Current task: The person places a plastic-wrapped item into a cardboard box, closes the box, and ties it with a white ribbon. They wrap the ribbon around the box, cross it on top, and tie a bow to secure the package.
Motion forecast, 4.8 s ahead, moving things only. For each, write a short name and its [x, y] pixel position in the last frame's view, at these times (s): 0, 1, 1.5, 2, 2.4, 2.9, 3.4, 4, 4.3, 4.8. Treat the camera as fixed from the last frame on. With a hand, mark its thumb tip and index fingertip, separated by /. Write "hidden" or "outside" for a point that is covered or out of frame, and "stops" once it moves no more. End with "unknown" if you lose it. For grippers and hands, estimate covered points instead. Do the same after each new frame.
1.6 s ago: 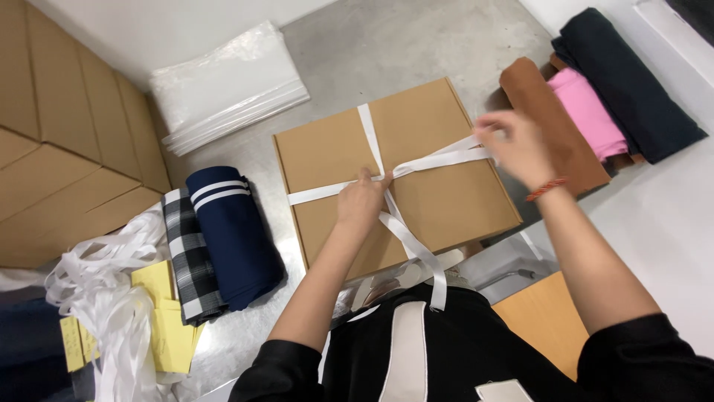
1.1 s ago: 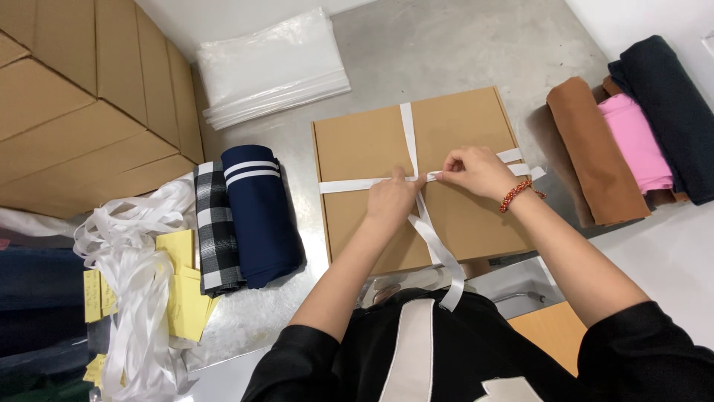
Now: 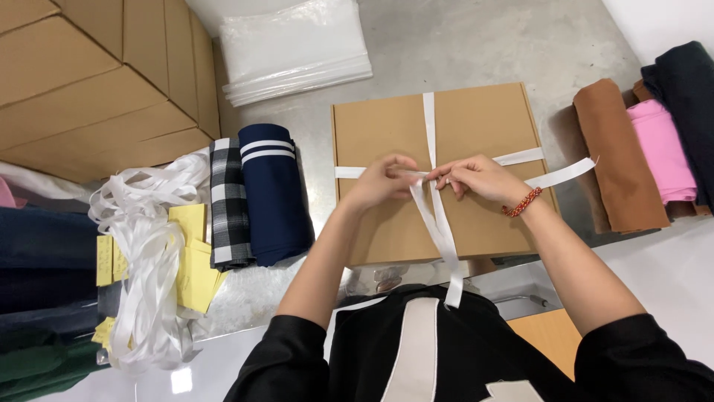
white ribbon: [430, 176] [430, 178] [431, 178] [437, 161] [432, 168] [430, 169] [432, 166] stops
left hand: [415, 178]/[414, 164] [404, 176]/[404, 165] [412, 190]/[404, 179] [422, 151]/[418, 159] [437, 144]/[428, 156] [436, 154]/[434, 166] [431, 162]/[442, 150] [447, 162]/[453, 151] [449, 160]/[457, 145] [443, 163]/[446, 145]
right hand: [452, 178]/[458, 196] [452, 183]/[456, 201] [451, 181]/[456, 199] [480, 137]/[487, 162] [453, 144]/[462, 161] [441, 159]/[437, 173] [442, 161]/[425, 156] [439, 164]/[422, 164] [438, 166]/[422, 162] [435, 170]/[431, 159]

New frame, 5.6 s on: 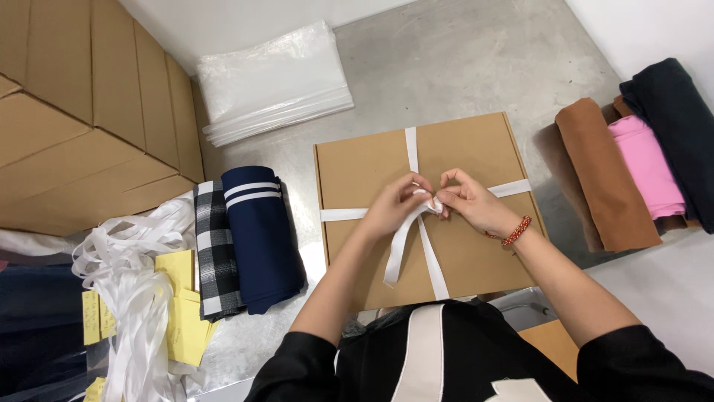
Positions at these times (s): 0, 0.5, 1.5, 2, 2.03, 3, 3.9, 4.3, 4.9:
left hand: [430, 195]/[432, 187] [423, 211]/[436, 206] [421, 207]/[432, 204] [421, 206]/[432, 201] [421, 204]/[431, 199] [412, 191]/[405, 184] [414, 191]/[405, 197] [415, 190]/[409, 193] [402, 206]/[405, 198]
right hand: [438, 195]/[439, 184] [446, 189]/[448, 178] [444, 187]/[433, 183] [439, 192]/[434, 189] [439, 192]/[434, 188] [462, 184]/[456, 184] [451, 180]/[450, 180] [419, 228]/[427, 232] [444, 207]/[444, 209]

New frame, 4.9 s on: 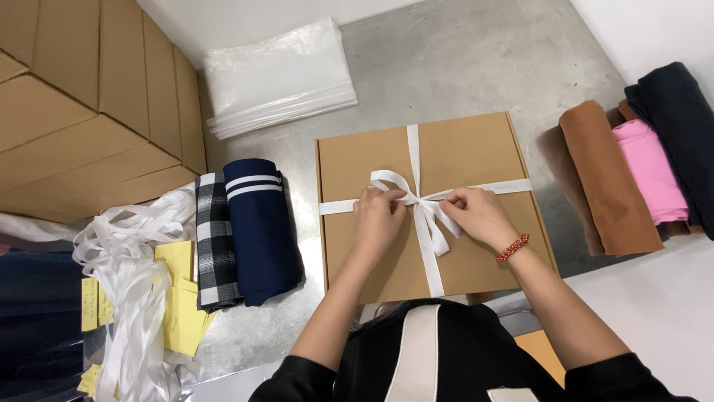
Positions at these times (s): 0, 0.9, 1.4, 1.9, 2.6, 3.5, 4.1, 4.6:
left hand: [401, 205]/[404, 198] [385, 206]/[376, 207] [427, 216]/[426, 210] [432, 211]/[431, 205] [427, 186]/[424, 182] [379, 195]/[377, 189] [399, 218]/[397, 214] [357, 234]/[367, 232]
right hand: [443, 207]/[443, 210] [454, 209]/[462, 206] [460, 209]/[461, 207] [461, 205]/[462, 204] [452, 227]/[450, 226] [419, 203]/[417, 195] [417, 201]/[418, 196] [430, 183]/[428, 182]

